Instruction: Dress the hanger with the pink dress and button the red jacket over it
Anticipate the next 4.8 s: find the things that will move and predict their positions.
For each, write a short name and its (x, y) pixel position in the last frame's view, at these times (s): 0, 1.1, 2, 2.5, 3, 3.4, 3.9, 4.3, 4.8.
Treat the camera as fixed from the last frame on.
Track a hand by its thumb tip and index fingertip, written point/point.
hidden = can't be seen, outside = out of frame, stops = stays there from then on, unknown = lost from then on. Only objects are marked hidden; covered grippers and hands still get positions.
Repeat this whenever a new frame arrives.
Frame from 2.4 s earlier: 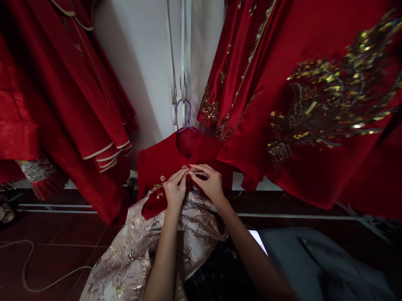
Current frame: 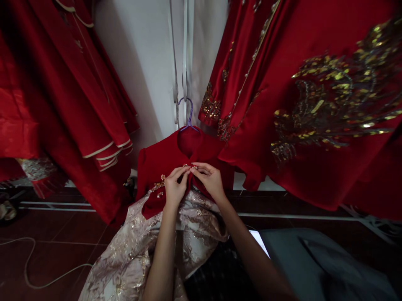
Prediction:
left hand: (189, 174)/(191, 168) (187, 172)/(189, 167) (190, 175)/(188, 169) (186, 174)/(186, 169) (145, 174)/(143, 164) (166, 190)/(160, 188) (178, 183)/(164, 178) (168, 182)/(165, 178) (168, 180)/(167, 176)
right hand: (193, 171)/(193, 165) (190, 171)/(189, 161) (195, 173)/(196, 163) (199, 179)/(197, 169) (199, 201)/(198, 188) (200, 193)/(200, 186) (213, 181)/(216, 175) (174, 187)/(173, 178) (170, 179)/(168, 176)

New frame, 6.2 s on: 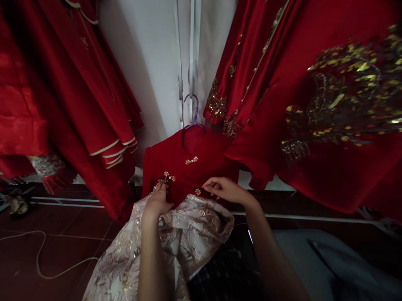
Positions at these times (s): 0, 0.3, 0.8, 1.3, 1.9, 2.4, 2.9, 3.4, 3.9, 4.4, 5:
left hand: (173, 204)/(170, 190) (172, 203)/(164, 192) (174, 193)/(169, 191) (176, 198)/(176, 194) (173, 194)/(173, 193) (175, 195)/(173, 195) (174, 194)/(173, 193) (176, 195)/(175, 195) (173, 196)/(175, 196) (170, 201)/(171, 193) (173, 196)/(172, 195)
right hand: (206, 190)/(204, 190) (200, 197)/(195, 186) (194, 201)/(196, 196) (180, 190)/(184, 188) (177, 192)/(180, 190) (177, 191)/(180, 190) (177, 192)/(174, 182) (178, 194)/(175, 182) (177, 195)/(174, 184) (205, 174)/(198, 173) (195, 184)/(187, 184)

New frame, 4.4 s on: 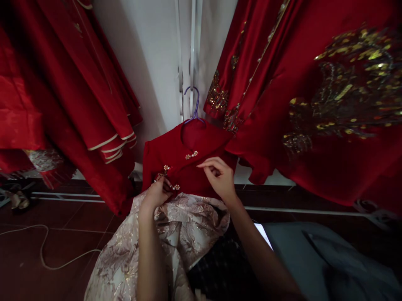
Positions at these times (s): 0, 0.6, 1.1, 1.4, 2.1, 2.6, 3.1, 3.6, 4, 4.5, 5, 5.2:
red jacket with flower buttons: (188, 163) (189, 162) (188, 162) (189, 163) (189, 164) (189, 164) (192, 165) (196, 164) (193, 172) (176, 155) (160, 182) (152, 195)
pink brocade dress: (164, 242) (164, 242) (164, 242) (164, 242) (164, 242) (164, 242) (164, 242) (164, 242) (164, 242) (164, 242) (179, 226) (179, 226)
purple wire hanger: (194, 117) (194, 117) (194, 117) (194, 117) (194, 117) (194, 117) (194, 117) (194, 117) (194, 117) (194, 117) (197, 132) (197, 132)
left hand: (171, 195)/(171, 188) (174, 190)/(173, 190) (174, 190)/(172, 190) (178, 190)/(176, 189) (168, 168)/(172, 174) (167, 169)/(170, 176) (195, 158)/(194, 155) (194, 159)/(195, 160) (169, 150)/(169, 137) (141, 150)/(144, 148) unknown
right hand: (206, 168)/(199, 168) (196, 178)/(188, 178) (188, 184)/(183, 182) (182, 197)/(182, 185) (175, 206)/(179, 197) (170, 209)/(174, 199) (179, 210)/(180, 199) (189, 198)/(184, 188) (192, 140)/(207, 137) (217, 141)/(224, 144) (239, 151)/(232, 146) (237, 145)/(233, 146)

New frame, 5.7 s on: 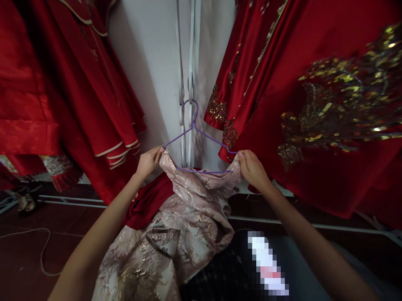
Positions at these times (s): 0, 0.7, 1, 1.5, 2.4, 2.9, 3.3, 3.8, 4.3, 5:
left hand: (162, 153)/(164, 150) (152, 162)/(151, 165) (167, 173)/(169, 173) (204, 171)/(201, 176) (199, 175)/(196, 179) (210, 173)/(208, 177) (208, 168)/(210, 172) (149, 169)/(151, 170) (161, 154)/(163, 156) (147, 208)/(148, 202)
right hand: (240, 156)/(235, 157) (240, 157)/(239, 157) (248, 166)/(240, 168) (263, 165)/(252, 170) (273, 165)/(270, 169) (240, 145)/(238, 146) (232, 138)/(233, 143) (233, 136)/(234, 142) (232, 138)/(232, 147) (230, 140)/(231, 149)

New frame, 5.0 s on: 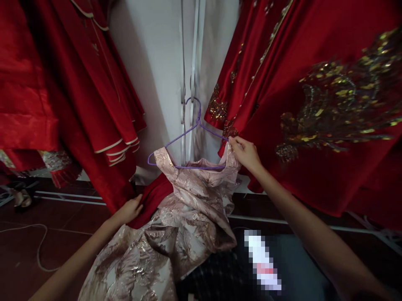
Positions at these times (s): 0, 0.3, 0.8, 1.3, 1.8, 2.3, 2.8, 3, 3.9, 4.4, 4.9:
red jacket with flower buttons: (151, 198) (142, 197) (155, 173) (163, 174) (155, 170) (153, 171) (154, 168) (157, 167) (186, 157) (187, 158) (189, 159)
pink brocade dress: (176, 227) (177, 226) (183, 224) (184, 222) (171, 224) stops
left hand: (146, 205)/(147, 199) (142, 172)/(143, 177) (167, 130)/(160, 138) (174, 140)/(170, 140) (170, 143)/(166, 146) (173, 142)/(170, 147) (170, 143)/(165, 148) (171, 143)/(167, 148) (175, 144)/(168, 149) (174, 150)/(170, 149) (178, 165)/(178, 162)
right hand: (230, 140)/(231, 148) (231, 139)/(231, 148) (229, 144)/(228, 151) (218, 140)/(219, 144) (182, 155)/(182, 159) (191, 146)/(193, 141) (216, 139)/(215, 134) (241, 139)/(242, 136) (256, 156)/(255, 150) (199, 154)/(200, 158) (200, 169)/(200, 166)

